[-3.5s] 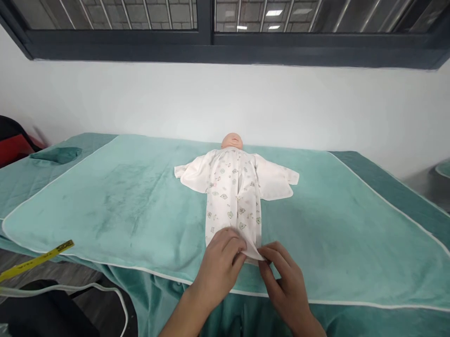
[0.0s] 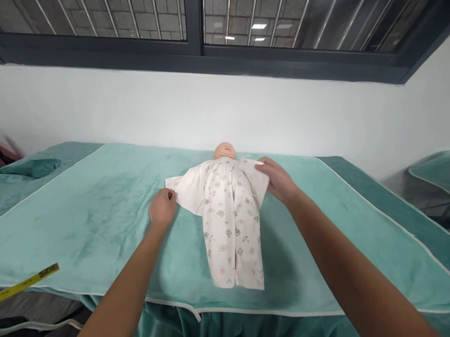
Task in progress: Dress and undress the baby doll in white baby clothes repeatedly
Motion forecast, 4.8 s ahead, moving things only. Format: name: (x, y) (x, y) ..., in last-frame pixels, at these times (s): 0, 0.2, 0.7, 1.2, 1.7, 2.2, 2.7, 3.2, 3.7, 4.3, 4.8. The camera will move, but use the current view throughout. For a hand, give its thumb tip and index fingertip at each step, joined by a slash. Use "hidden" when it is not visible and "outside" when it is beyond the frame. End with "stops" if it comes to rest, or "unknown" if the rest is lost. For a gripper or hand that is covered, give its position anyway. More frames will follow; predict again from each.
white printed baby shirt: (229, 178) (221, 180) (224, 185) (231, 187) (226, 183) (227, 186) stops
left hand: (173, 194)/(173, 195) (177, 194)/(172, 192) (199, 170)/(200, 171) (224, 193)/(226, 192) (204, 216)/(208, 217) (219, 157)/(221, 161) (226, 157)/(227, 159) (227, 156)/(227, 157) (228, 155)/(228, 156) (227, 154)/(227, 156) (226, 161)/(227, 154)
right hand: (255, 169)/(256, 174) (236, 199)/(234, 199) (246, 213)/(245, 218) (242, 171)/(241, 172) (230, 162)/(235, 166) (233, 156)/(232, 160) (231, 155)/(230, 159) (232, 157)/(229, 158) (231, 155)/(229, 156) (231, 157)/(231, 157) (230, 159)/(228, 157)

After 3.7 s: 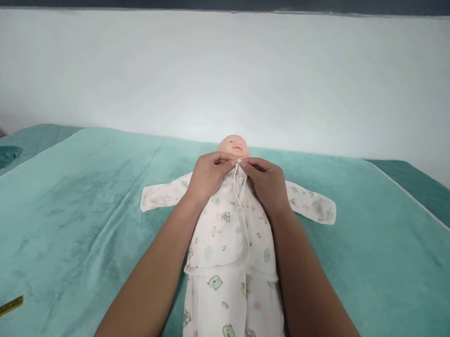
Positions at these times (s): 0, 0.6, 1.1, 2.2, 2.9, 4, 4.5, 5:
left hand: (237, 162)/(238, 164) (236, 161)/(236, 162) (233, 171)/(236, 160) (222, 177)/(238, 169) (233, 178)/(235, 183) (239, 181)/(239, 180) (237, 183)/(237, 183) (239, 183)/(238, 178)
right hand: (243, 165)/(239, 165) (242, 167)/(242, 165) (239, 170)/(238, 165) (234, 182)/(243, 189) (248, 183)/(246, 185) (244, 177)/(245, 186) (246, 177)/(246, 186) (239, 188)/(238, 183)

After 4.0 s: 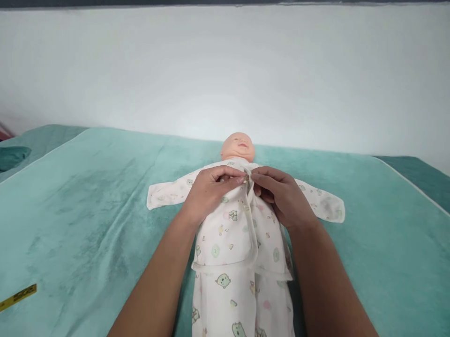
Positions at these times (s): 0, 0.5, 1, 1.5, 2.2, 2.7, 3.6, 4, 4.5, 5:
left hand: (246, 178)/(246, 178) (244, 180)/(244, 180) (245, 180)/(245, 175) (240, 183)/(240, 175) (243, 213)/(239, 216) (251, 211)/(250, 213) (253, 211)/(249, 210) (255, 214)/(247, 209) (242, 213)/(250, 205) (233, 200)/(242, 211)
right hand: (251, 174)/(251, 183) (253, 174)/(253, 183) (246, 185)/(245, 180) (248, 185)/(248, 178) (254, 223)/(258, 218) (256, 211)/(272, 230) (256, 206)/(262, 231) (254, 217)/(261, 223) (253, 216)/(261, 222) (269, 193)/(265, 198)

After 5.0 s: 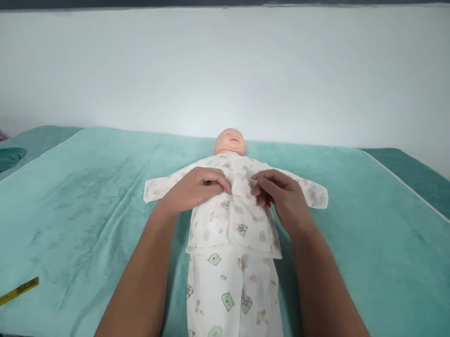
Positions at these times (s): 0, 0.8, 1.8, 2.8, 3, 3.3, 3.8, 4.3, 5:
white printed baby shirt: (235, 206) (229, 220) (232, 201) (231, 212) (235, 212) (233, 186) (233, 192) stops
white printed baby pants: (234, 296) (234, 296) (234, 296) (233, 300) (236, 300) (232, 260) (232, 278) (229, 272) (233, 296)
left hand: (222, 188)/(231, 197) (188, 261)/(193, 254) (155, 193)/(154, 184) (196, 229)/(197, 213) (214, 229)/(211, 202) (215, 200)/(209, 181) (182, 289)/(191, 256) (210, 311)/(204, 274) outside/(198, 324)
right hand: (255, 180)/(252, 185) (269, 268)/(263, 252) (311, 197)/(315, 191) (263, 225)/(263, 204) (259, 219)/(269, 193) (255, 197)/(263, 177) (268, 276)/(275, 236) (242, 317)/(245, 281) outside

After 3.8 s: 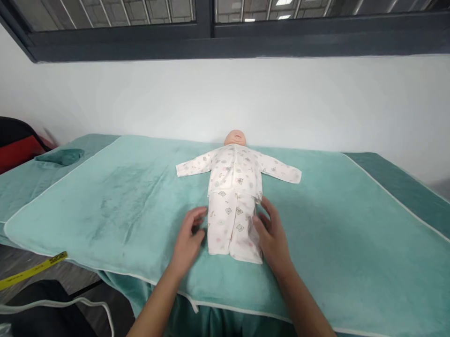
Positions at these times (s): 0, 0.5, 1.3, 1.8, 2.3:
left hand: (203, 231)/(208, 212) (220, 244)/(216, 221) (204, 258)/(214, 238) (208, 251)/(209, 250) (203, 260)/(205, 264)
right hand: (256, 219)/(263, 201) (240, 244)/(242, 223) (266, 268)/(255, 260) (239, 273)/(233, 258) (230, 262)/(222, 262)

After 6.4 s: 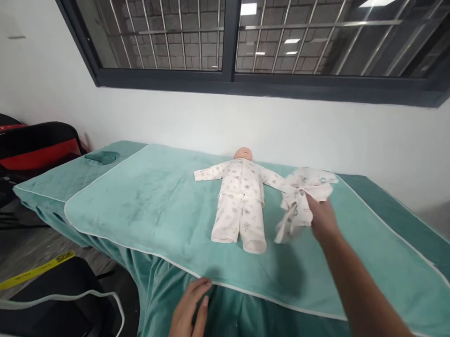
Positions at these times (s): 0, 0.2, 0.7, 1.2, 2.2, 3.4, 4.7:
white baby garment with teal print: (302, 197) (303, 214) (316, 214) stops
right hand: (298, 193)/(297, 186) (308, 210)/(313, 203) (279, 203)/(283, 192) (243, 160)/(244, 164) (247, 160)/(246, 162) (245, 168)/(245, 169) (246, 176)/(250, 179)

